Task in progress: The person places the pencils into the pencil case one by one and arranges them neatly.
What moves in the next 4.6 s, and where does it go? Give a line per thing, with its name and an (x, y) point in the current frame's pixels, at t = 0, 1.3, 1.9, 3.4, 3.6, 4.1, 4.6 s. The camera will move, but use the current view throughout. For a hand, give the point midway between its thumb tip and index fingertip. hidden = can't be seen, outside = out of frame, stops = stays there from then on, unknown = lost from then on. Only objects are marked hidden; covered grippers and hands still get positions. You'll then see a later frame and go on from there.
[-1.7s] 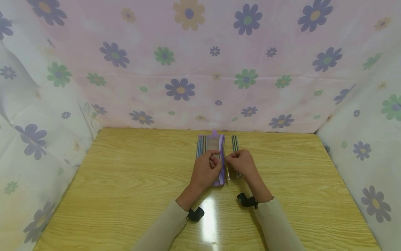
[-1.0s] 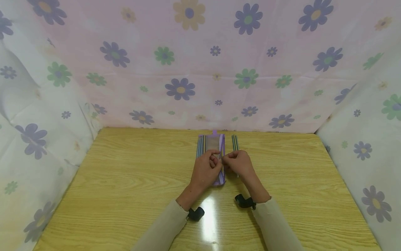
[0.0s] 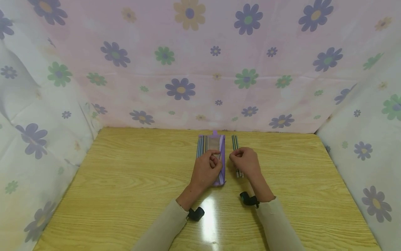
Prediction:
dark green pencil: (239, 155) (239, 155) (239, 155) (242, 158) (240, 158) (236, 158) (231, 160)
right hand: (228, 157) (237, 157) (237, 159) (238, 163) (237, 163) (232, 163) (228, 164)

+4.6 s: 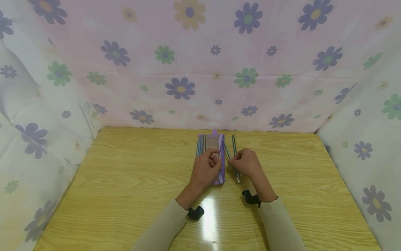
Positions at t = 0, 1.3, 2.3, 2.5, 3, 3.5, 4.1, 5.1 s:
right hand: (228, 164) (220, 160) (224, 158) (227, 157) (233, 155) (236, 157) (235, 159) (235, 163)

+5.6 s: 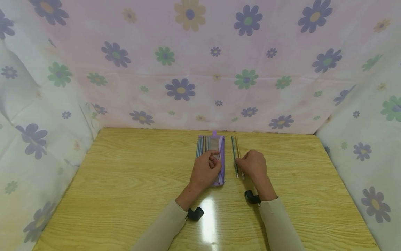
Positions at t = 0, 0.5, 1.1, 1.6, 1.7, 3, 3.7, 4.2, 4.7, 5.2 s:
yellow-brown pencil: (239, 158) (236, 158) (233, 160) (230, 160) (230, 160) (222, 159) hidden hidden hidden hidden
right hand: (235, 164) (233, 164) (230, 166) (228, 166) (227, 165) (219, 163) (224, 160) (231, 157) (233, 160) (233, 164)

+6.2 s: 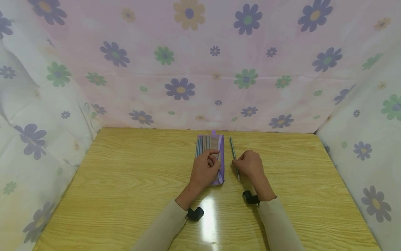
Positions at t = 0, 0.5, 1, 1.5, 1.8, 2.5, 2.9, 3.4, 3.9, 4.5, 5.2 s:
teal pencil: (235, 158) (232, 159) (229, 160) (225, 160) (223, 159) (222, 158) hidden hidden hidden hidden hidden
left hand: (214, 156) (214, 156) (214, 156) (214, 157) (214, 156) (214, 156) (214, 157) (215, 157) (216, 159) (218, 162) (219, 164)
right hand: (232, 165) (230, 166) (228, 166) (224, 164) (222, 164) (220, 163) (221, 161) (222, 160) (227, 159) stops

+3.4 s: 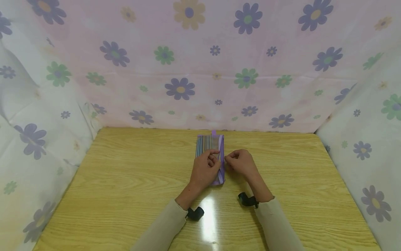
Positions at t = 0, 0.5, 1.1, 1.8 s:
left hand: (215, 156) (216, 159) (218, 162) (219, 164)

